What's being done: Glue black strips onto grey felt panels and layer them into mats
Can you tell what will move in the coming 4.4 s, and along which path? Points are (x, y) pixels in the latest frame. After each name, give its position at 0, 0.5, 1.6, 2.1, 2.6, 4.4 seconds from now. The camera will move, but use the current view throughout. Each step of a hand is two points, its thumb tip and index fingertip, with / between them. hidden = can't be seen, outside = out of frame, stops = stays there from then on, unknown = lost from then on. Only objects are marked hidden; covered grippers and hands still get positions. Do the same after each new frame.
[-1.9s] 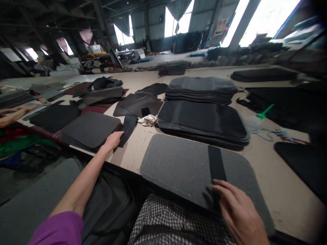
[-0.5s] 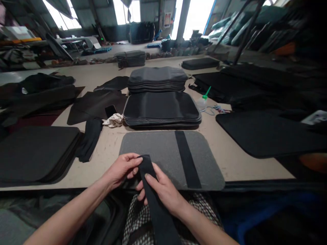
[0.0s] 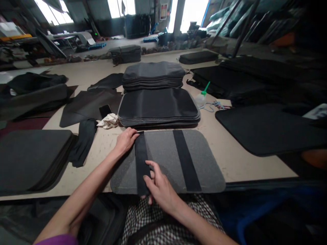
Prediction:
black fabric strip: (142, 164) (139, 162) (136, 166) (135, 166) (139, 164) (149, 174)
black sheet with printed lettering: (266, 128) (266, 128) (266, 128) (266, 128) (266, 128) (294, 117)
left hand: (138, 134)/(138, 135) (139, 134)/(138, 134) (143, 147)/(140, 140) (143, 147)/(141, 140) (142, 142)/(142, 139) (202, 183)/(199, 176)
right hand: (146, 176)/(145, 164) (140, 177)/(139, 170) (139, 185)/(139, 180) (138, 186)/(137, 182) (142, 198)/(136, 185) (292, 138)/(282, 142)

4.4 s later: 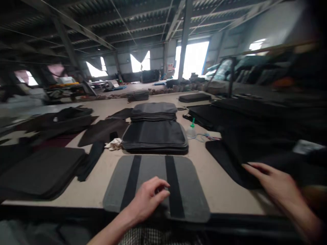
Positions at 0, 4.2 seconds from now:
black sheet with printed lettering: (255, 150) (157, 185)
left hand: (169, 193)/(170, 190) (115, 183)/(110, 183)
right hand: (243, 164)/(245, 169) (189, 184)/(198, 186)

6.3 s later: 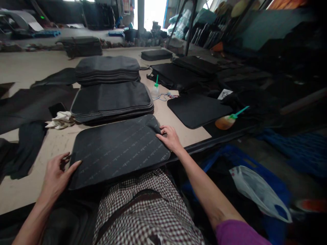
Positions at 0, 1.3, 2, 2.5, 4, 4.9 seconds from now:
black sheet with printed lettering: (120, 150) (127, 147) (124, 147) (124, 147) (120, 150) (122, 149)
left hand: (80, 160)/(71, 153) (78, 138)/(79, 132) (86, 133)/(85, 131) (113, 127)/(115, 123) (123, 139)/(123, 126) (115, 132)/(115, 120)
right hand: (157, 134)/(162, 134) (158, 130)/(159, 129) (155, 127)/(156, 127) (130, 125)/(127, 121) (127, 129)/(126, 123) (154, 123)/(155, 117)

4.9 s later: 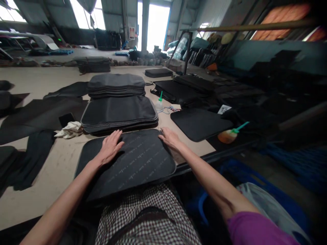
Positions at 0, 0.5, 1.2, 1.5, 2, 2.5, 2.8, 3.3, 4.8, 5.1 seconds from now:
left hand: (122, 143)/(122, 132) (124, 152)/(124, 142) (125, 153)/(125, 143) (125, 153)/(124, 143) (125, 153)/(125, 143) (118, 148)/(120, 139) (104, 154)/(106, 143) (114, 174)/(113, 157) (97, 146)/(92, 140) (96, 147)/(91, 141)
right hand: (159, 135)/(160, 130) (155, 131)/(157, 129) (158, 132)/(162, 135) (161, 135)/(165, 138) (161, 135)/(164, 138) (160, 137)/(161, 134) (156, 141)/(156, 138) (131, 167)/(133, 153) (153, 136)/(155, 130) (152, 134)/(154, 129)

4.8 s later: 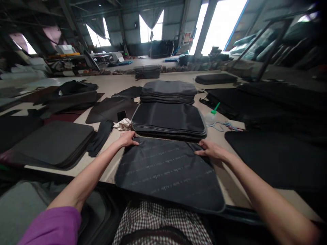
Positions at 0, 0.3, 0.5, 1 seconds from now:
left hand: (138, 144)/(136, 137) (138, 144)/(135, 138) (138, 144)/(135, 137) (129, 160)/(131, 159)
right hand: (196, 152)/(200, 146) (196, 150)/(199, 146) (199, 148)/(199, 146) (214, 178)/(208, 172)

